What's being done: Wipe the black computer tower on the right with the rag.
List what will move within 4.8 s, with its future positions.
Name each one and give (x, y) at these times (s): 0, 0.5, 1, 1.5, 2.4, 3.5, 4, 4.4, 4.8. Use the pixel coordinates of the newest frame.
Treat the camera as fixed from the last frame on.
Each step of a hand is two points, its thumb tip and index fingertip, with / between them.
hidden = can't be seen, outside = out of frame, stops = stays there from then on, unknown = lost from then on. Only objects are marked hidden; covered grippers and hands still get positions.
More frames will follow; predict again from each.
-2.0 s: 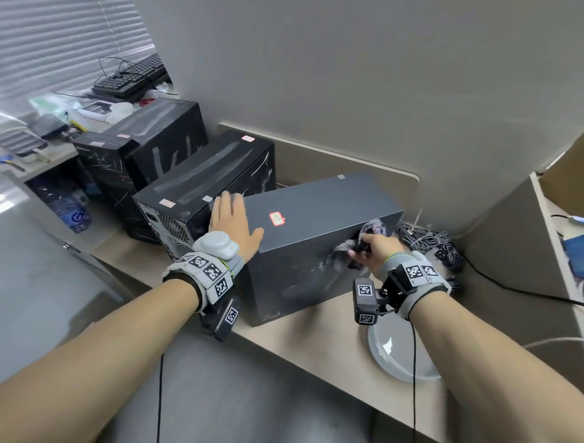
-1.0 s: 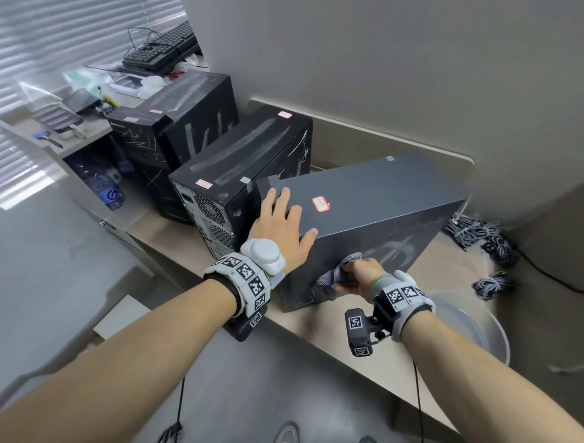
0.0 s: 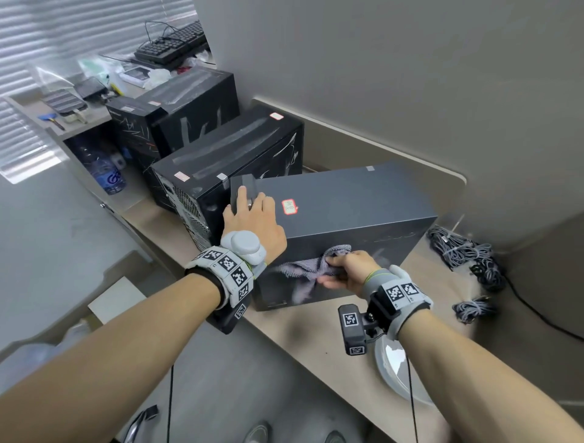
purple-gray rag: (317, 268) (366, 262) (349, 257) (340, 255) (392, 265) (390, 258) (353, 282) (382, 274) (400, 261)
left hand: (270, 226)/(264, 199) (275, 227)/(283, 208) (318, 218)/(319, 211) (316, 220)/(319, 211) stops
right hand: (327, 264)/(329, 265) (372, 251)/(376, 253) (363, 248)/(365, 249) (352, 249)/(357, 255) (405, 256)/(402, 255) (398, 252)/(394, 248) (359, 279)/(355, 278) (386, 272)/(384, 267) (408, 256)/(407, 253)

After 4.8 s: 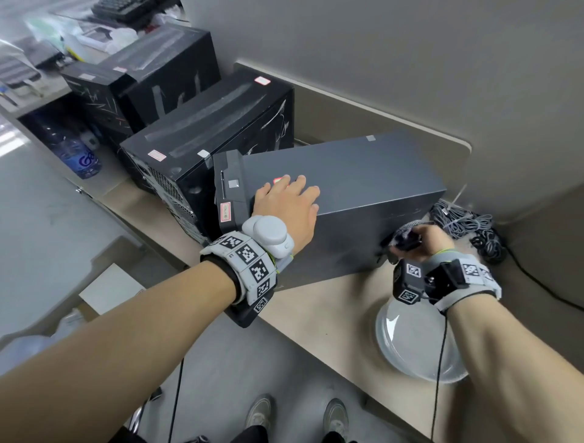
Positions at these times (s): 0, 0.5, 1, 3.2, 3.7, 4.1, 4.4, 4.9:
purple-gray rag: (402, 239) (402, 230) (387, 228) (346, 268) (371, 265) (329, 278) (370, 267) (385, 248)
left hand: (310, 204)/(311, 192) (311, 204)/(311, 193) (309, 203)/(306, 198) (280, 219)/(292, 208) (316, 203)/(311, 196) stops
right hand: (411, 234)/(410, 231) (411, 222)/(411, 218) (396, 228)/(392, 220) (347, 269)/(347, 266) (378, 260)/(379, 256) (339, 274)/(341, 269) (380, 259)/(381, 256) (395, 243)/(398, 239)

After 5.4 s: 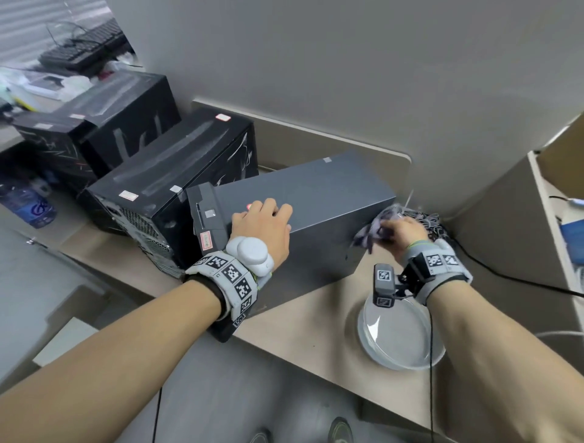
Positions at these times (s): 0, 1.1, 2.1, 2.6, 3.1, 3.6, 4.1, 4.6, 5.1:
purple-gray rag: (377, 227) (375, 205) (309, 254) (317, 280) (315, 256) (290, 263) (291, 256) (392, 200) (387, 199)
left hand: (285, 223)/(281, 215) (286, 224)/(283, 217) (243, 226)/(247, 212) (242, 227)/(246, 215) (242, 228)/(247, 216) (242, 227)/(247, 214) (235, 231)/(249, 212) (238, 228)/(186, 195) (226, 228)/(189, 219)
right hand: (378, 218)/(383, 216) (379, 201)/(381, 197) (310, 251)/(308, 247) (325, 274)/(325, 271) (322, 257)/(321, 250) (297, 258)/(298, 254) (290, 257)/(293, 254) (380, 209)/(387, 206) (382, 206)/(391, 199)

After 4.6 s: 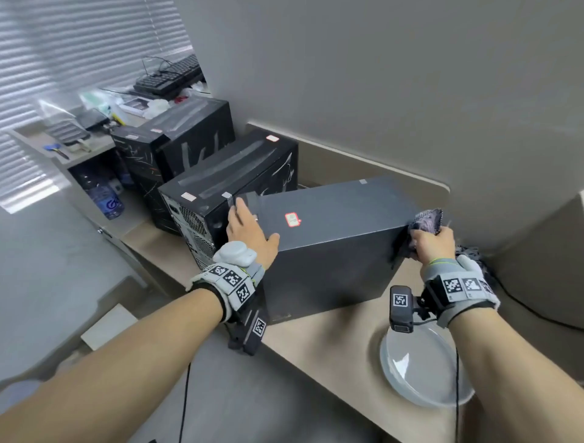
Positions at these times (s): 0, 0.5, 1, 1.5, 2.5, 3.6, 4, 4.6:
dark gray computer tower with red-bordered sticker: (328, 243) (334, 242) (331, 232) (328, 231) (330, 233) (334, 239) (333, 240) (334, 246)
purple-gray rag: (423, 225) (419, 223) (421, 239) (419, 251) (405, 198) (414, 254) (400, 290) (377, 218)
left hand: (275, 234)/(236, 200) (265, 233)/(235, 222) (269, 206)/(255, 191) (269, 190)/(260, 175) (276, 208)/(283, 188) (315, 215)/(288, 219) (316, 205)/(297, 202) (306, 223)/(301, 204)
right hand: (410, 232)/(418, 231) (413, 230)/(423, 224) (410, 241)/(429, 243) (411, 248)/(427, 249) (372, 209)/(380, 220) (393, 228)/(412, 229) (380, 247)/(404, 254) (365, 218)/(376, 198)

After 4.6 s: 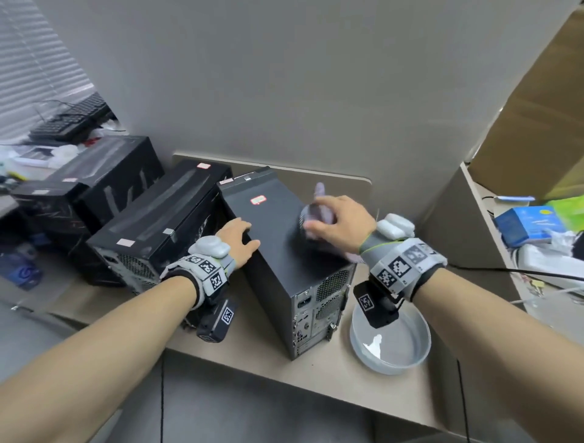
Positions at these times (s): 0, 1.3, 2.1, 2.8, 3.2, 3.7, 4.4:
purple-gray rag: (317, 220) (328, 246) (329, 314) (344, 292) (333, 309) (320, 316) (310, 327)
left hand: (255, 240)/(247, 223) (271, 243)/(261, 233) (291, 270)/(274, 259) stops
right hand: (307, 223)/(312, 203) (349, 253)/(339, 247) (326, 300)/(337, 302) (347, 270)/(357, 275) (330, 283)/(341, 288) (312, 293)/(323, 300) (300, 308)/(311, 312)

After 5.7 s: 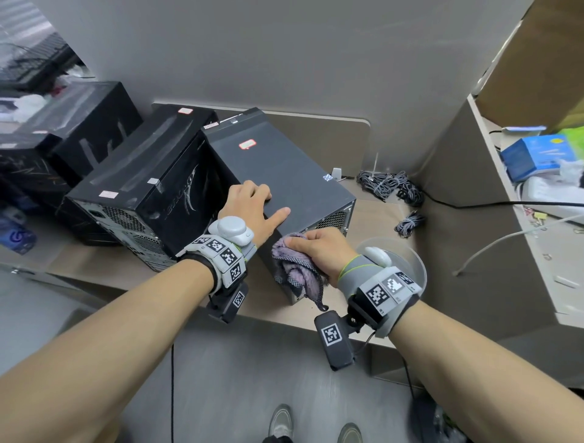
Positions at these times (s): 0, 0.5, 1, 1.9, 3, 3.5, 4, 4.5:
purple-gray rag: (296, 268) (300, 272) (305, 274) (303, 280) (344, 242) (334, 246) (327, 236) (312, 287)
right hand: (281, 243)/(292, 256) (294, 267)/(293, 263) (297, 262)/(306, 270) (293, 264)/(299, 271) (345, 230)/(343, 227) (327, 232)/(327, 232) (310, 232)/(322, 240) (299, 294)/(312, 289)

